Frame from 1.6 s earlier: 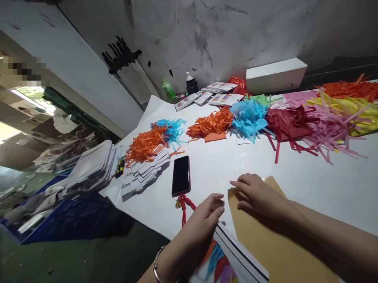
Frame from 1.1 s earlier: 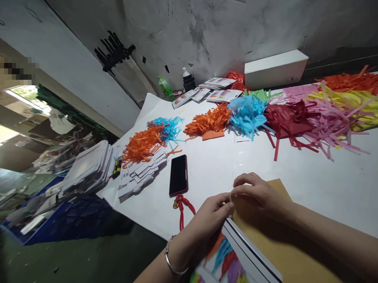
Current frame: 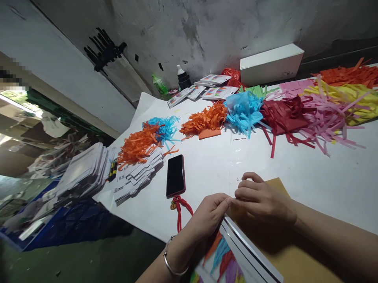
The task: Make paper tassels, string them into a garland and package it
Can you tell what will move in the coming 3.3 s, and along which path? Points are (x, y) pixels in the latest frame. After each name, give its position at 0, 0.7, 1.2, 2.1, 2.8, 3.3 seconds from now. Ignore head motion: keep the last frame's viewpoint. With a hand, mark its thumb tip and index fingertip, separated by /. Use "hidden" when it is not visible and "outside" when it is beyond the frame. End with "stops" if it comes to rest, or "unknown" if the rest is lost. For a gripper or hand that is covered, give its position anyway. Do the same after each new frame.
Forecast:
clear garland packet with printed card: (233, 257) (233, 257) (234, 259) outside hidden hidden
brown sheet of round clear stickers: (283, 240) (286, 239) (287, 239) (274, 229) stops
left hand: (233, 197)/(233, 214) (234, 200)/(236, 215) (235, 201)/(238, 215) outside outside outside
right hand: (238, 201)/(234, 205) (244, 210)/(231, 210) (246, 211)/(234, 212) outside/(242, 243) unknown

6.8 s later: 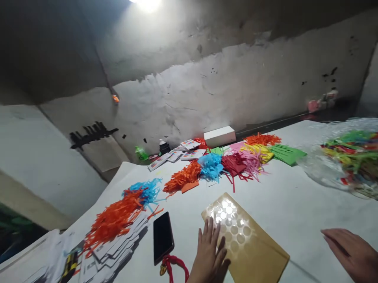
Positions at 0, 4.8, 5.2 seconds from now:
brown sheet of round clear stickers: (245, 240) (231, 172) (231, 172)
right hand: (328, 242)/(323, 235) (281, 156)/(282, 153) (298, 154)/(300, 152)

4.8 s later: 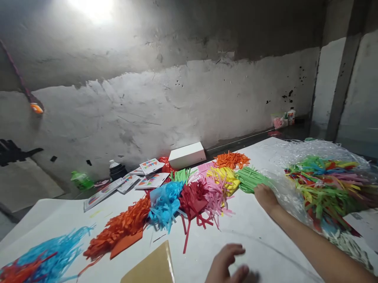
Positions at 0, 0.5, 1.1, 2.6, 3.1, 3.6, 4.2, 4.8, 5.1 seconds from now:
light green fringed tissue sheet (tassel): hidden hidden (257, 179) (273, 154) (299, 182) outside outside outside outside
stack of green fringed tissue sheets: (253, 180) (254, 183) (253, 181) (245, 170) (255, 182) stops
right hand: (248, 189)/(249, 185) (265, 187)/(267, 184) (269, 188)/(270, 185) (292, 139)/(295, 138) (317, 184)/(306, 175) outside outside outside outside

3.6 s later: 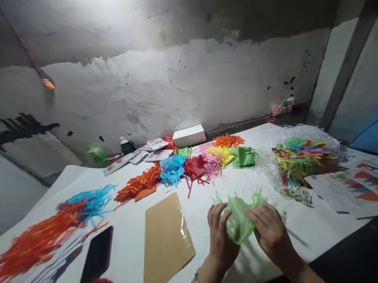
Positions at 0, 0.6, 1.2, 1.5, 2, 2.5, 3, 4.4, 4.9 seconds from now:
light green fringed tissue sheet (tassel): (239, 218) (247, 245) (234, 255) (242, 254) (235, 252) (234, 252) (236, 258) (240, 265) (238, 264)
left hand: (231, 225)/(233, 212) (205, 234)/(222, 226) outside/(241, 270) (232, 279)/(240, 276) (224, 267)/(230, 274) (222, 251)/(223, 258) (229, 265)/(234, 271) (229, 266)/(230, 274) (229, 263)/(227, 270)
right hand: (259, 220)/(244, 213) (279, 255)/(257, 246) (257, 268)/(255, 245) (291, 248)/(292, 232) (252, 256)/(246, 256) (246, 252)/(239, 251) (250, 259)/(243, 260) (258, 263)/(251, 262) (249, 258)/(244, 258)

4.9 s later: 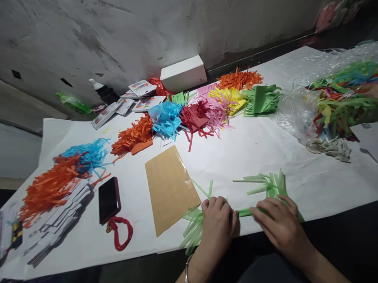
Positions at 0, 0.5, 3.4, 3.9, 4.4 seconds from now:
left hand: (233, 209)/(232, 215) (237, 213)/(239, 218) (294, 124)/(292, 123) (288, 121)/(284, 117) (292, 116)/(288, 119)
right hand: (258, 211)/(252, 209) (255, 214)/(248, 217) unknown

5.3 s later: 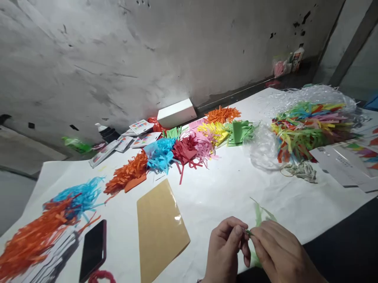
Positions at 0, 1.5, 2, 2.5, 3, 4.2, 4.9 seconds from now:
light green fringed tissue sheet (tassel): (255, 236) (240, 264) (136, 218) hidden hidden hidden hidden
stack of green fringed tissue sheets: (239, 132) (239, 132) (239, 132) (239, 132) (234, 134) (234, 132) (233, 137)
left hand: (240, 225)/(246, 231) (235, 266)/(239, 269) (105, 248)/(103, 245) (197, 172)/(199, 171) (234, 147)/(233, 133) (237, 140)/(236, 136) (225, 140)/(229, 137)
right hand: (257, 238)/(250, 243) (245, 274)/(244, 279) unknown

